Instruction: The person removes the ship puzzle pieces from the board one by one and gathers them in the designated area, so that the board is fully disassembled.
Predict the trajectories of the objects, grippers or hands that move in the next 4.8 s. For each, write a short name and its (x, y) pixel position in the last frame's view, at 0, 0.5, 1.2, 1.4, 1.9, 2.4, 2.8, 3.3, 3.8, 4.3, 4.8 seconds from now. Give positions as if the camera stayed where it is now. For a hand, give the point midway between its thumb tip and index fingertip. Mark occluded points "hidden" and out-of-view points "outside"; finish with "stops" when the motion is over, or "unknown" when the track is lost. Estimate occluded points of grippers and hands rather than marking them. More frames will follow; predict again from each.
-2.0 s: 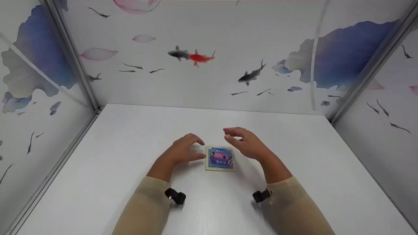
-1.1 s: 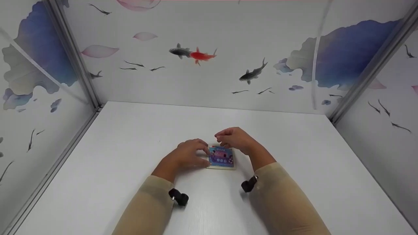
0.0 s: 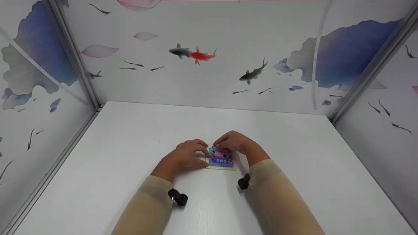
turquoise corner puzzle piece: (212, 149) (212, 150) (212, 149) (214, 147) (224, 143) (243, 146) (246, 146) (246, 144) (247, 143) (246, 143) hidden
right hand: (219, 146) (219, 147) (219, 146) (220, 144) (231, 140) (249, 143) (253, 142) (253, 140) (254, 140) (253, 138) (240, 137)

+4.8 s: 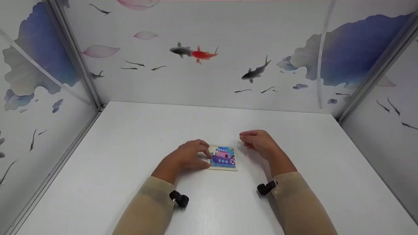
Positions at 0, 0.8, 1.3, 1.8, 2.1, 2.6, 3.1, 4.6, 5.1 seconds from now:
blue ship cabin puzzle piece: (222, 150) (222, 150) (222, 150) (222, 150) (221, 150) (221, 150) (221, 150) (222, 149) (229, 143)
right hand: (243, 137) (224, 141) (224, 148) (222, 153) (222, 152) (222, 152) (222, 152) (228, 148) (236, 142)

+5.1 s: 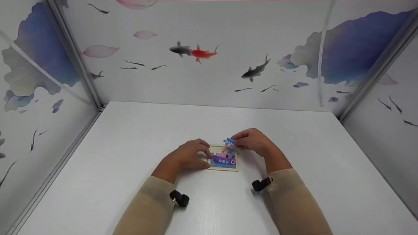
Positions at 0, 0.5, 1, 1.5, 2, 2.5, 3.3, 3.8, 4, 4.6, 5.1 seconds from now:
blue ship cabin puzzle piece: (229, 142) (251, 139) (267, 140) (266, 143) stops
right hand: (236, 141) (257, 137) (274, 137) (273, 140) (274, 139) (274, 138) (247, 140) (233, 141) (232, 142) (231, 152) (232, 154)

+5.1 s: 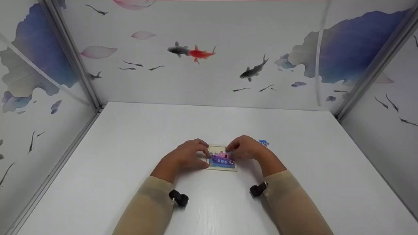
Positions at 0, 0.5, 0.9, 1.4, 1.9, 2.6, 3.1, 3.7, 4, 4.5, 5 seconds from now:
light blue sky puzzle piece: (229, 151) (230, 151) (229, 149) (230, 148) (237, 145) (276, 139) (278, 144) stops
right hand: (230, 154) (230, 153) (232, 150) (234, 145) (241, 142) (280, 134) (282, 138) (284, 138) (285, 139) (275, 136) (251, 139)

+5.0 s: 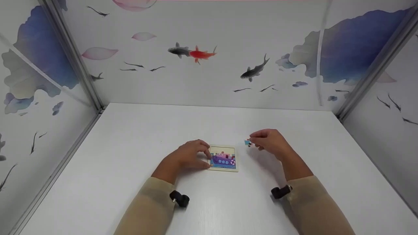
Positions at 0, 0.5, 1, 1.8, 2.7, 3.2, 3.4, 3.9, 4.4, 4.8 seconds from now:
purple ship bow puzzle piece: (215, 157) (215, 157) (215, 157) (215, 158) (215, 155) (216, 153) (216, 155) (219, 151) (240, 146) (254, 149)
right hand: (252, 139) (230, 142) (223, 149) (222, 156) (222, 153) (223, 151) (223, 152) (226, 149) (246, 145) (260, 148)

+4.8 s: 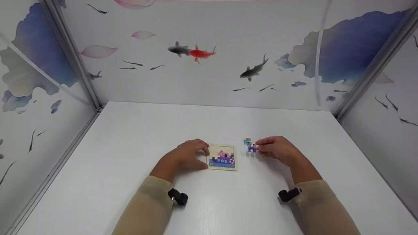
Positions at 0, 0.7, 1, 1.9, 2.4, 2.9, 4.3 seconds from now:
right hand: (259, 147) (257, 151) (257, 150) (235, 150) (226, 146) (226, 151) (227, 150)

